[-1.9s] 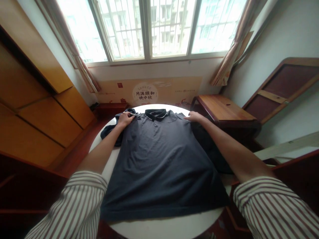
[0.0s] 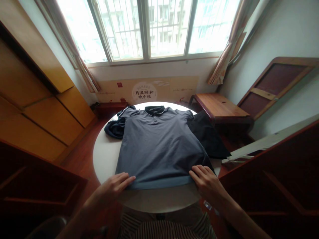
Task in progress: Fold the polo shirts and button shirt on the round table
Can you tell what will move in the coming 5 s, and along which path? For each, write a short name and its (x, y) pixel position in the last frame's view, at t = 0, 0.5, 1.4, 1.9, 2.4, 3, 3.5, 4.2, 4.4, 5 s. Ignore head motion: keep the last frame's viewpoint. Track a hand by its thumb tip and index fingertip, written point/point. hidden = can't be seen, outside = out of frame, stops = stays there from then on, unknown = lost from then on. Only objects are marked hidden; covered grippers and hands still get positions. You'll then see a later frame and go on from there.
dark gray polo shirt: (159, 146) (159, 150) (160, 153) (159, 153) (158, 154) (159, 155) (159, 154) (161, 157) stops
left hand: (122, 182)/(136, 179) (108, 196)/(113, 199) (132, 115)/(128, 114) unknown
right hand: (196, 177)/(188, 175) (210, 190)/(197, 190) (141, 180)/(135, 166) unknown

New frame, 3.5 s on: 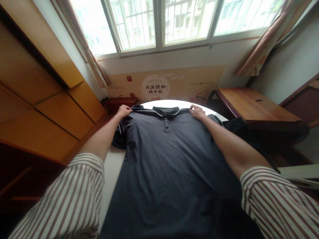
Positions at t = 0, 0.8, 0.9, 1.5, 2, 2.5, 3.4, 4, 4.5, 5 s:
dark gray polo shirt: (169, 167) (172, 168) (173, 169) (174, 169) (172, 168) (170, 168) (170, 171) (170, 173) (171, 173) (171, 176)
left hand: (133, 111)/(132, 111) (172, 133)/(171, 125) (172, 133)/(171, 125) (171, 133)/(170, 125) outside outside unknown

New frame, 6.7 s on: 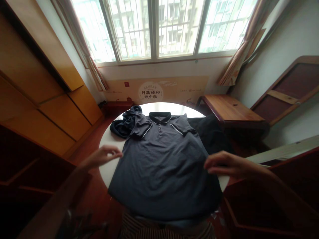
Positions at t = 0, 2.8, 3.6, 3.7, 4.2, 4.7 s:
dark gray polo shirt: (162, 163) (164, 155) (146, 135) (147, 136) (143, 140) (144, 155)
left hand: (122, 155)/(122, 157) (129, 126)/(126, 126) (117, 134)/(114, 132) (116, 141)/(112, 140) (114, 149)/(111, 151) (115, 152)/(117, 150)

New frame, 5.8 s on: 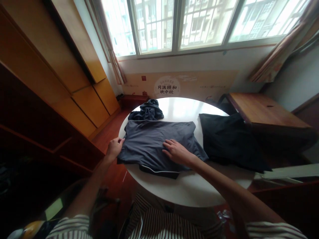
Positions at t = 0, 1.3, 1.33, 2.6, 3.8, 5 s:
dark gray polo shirt: (158, 146) (157, 144) (157, 145) (163, 150) (159, 146) (165, 147)
left hand: (124, 139)/(124, 142) (204, 174)/(205, 167) (203, 172)/(205, 166) (157, 122)/(158, 120) (130, 134)/(131, 131) (124, 148)/(122, 147)
right hand: (163, 150)/(163, 145) (196, 129)/(193, 125) (195, 130)/(191, 125) (183, 126)/(182, 125) (156, 153)/(151, 151) (131, 126)/(129, 122)

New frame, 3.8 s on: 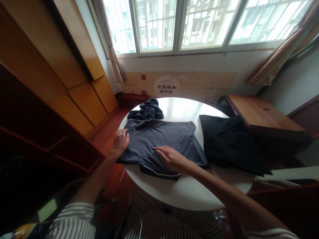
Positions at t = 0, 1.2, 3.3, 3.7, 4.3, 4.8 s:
dark gray polo shirt: (159, 146) (165, 147) (176, 139) (180, 150) (177, 146) (179, 145)
left hand: (129, 134)/(130, 130) (123, 148)/(120, 147) (201, 164)/(203, 166) (184, 134)/(184, 134) (164, 118)/(165, 119) (200, 172)/(194, 162)
right hand: (156, 154)/(151, 151) (130, 125)/(129, 122) (188, 118)/(185, 113) (189, 128)/(191, 126) (191, 120)/(188, 119) (191, 122)/(189, 121)

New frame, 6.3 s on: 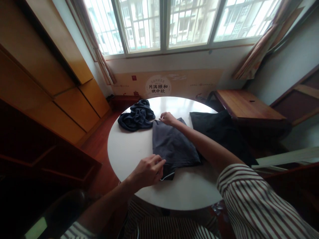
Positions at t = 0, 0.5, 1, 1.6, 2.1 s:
left hand: (164, 167)/(167, 162) (183, 161)/(184, 161) (184, 155)/(180, 156) (164, 127)/(164, 124) (179, 119)/(179, 119)
right hand: (161, 119)/(161, 119) (181, 119)/(182, 119) (177, 119)/(177, 117) (172, 147)/(182, 136) (168, 154)/(162, 146)

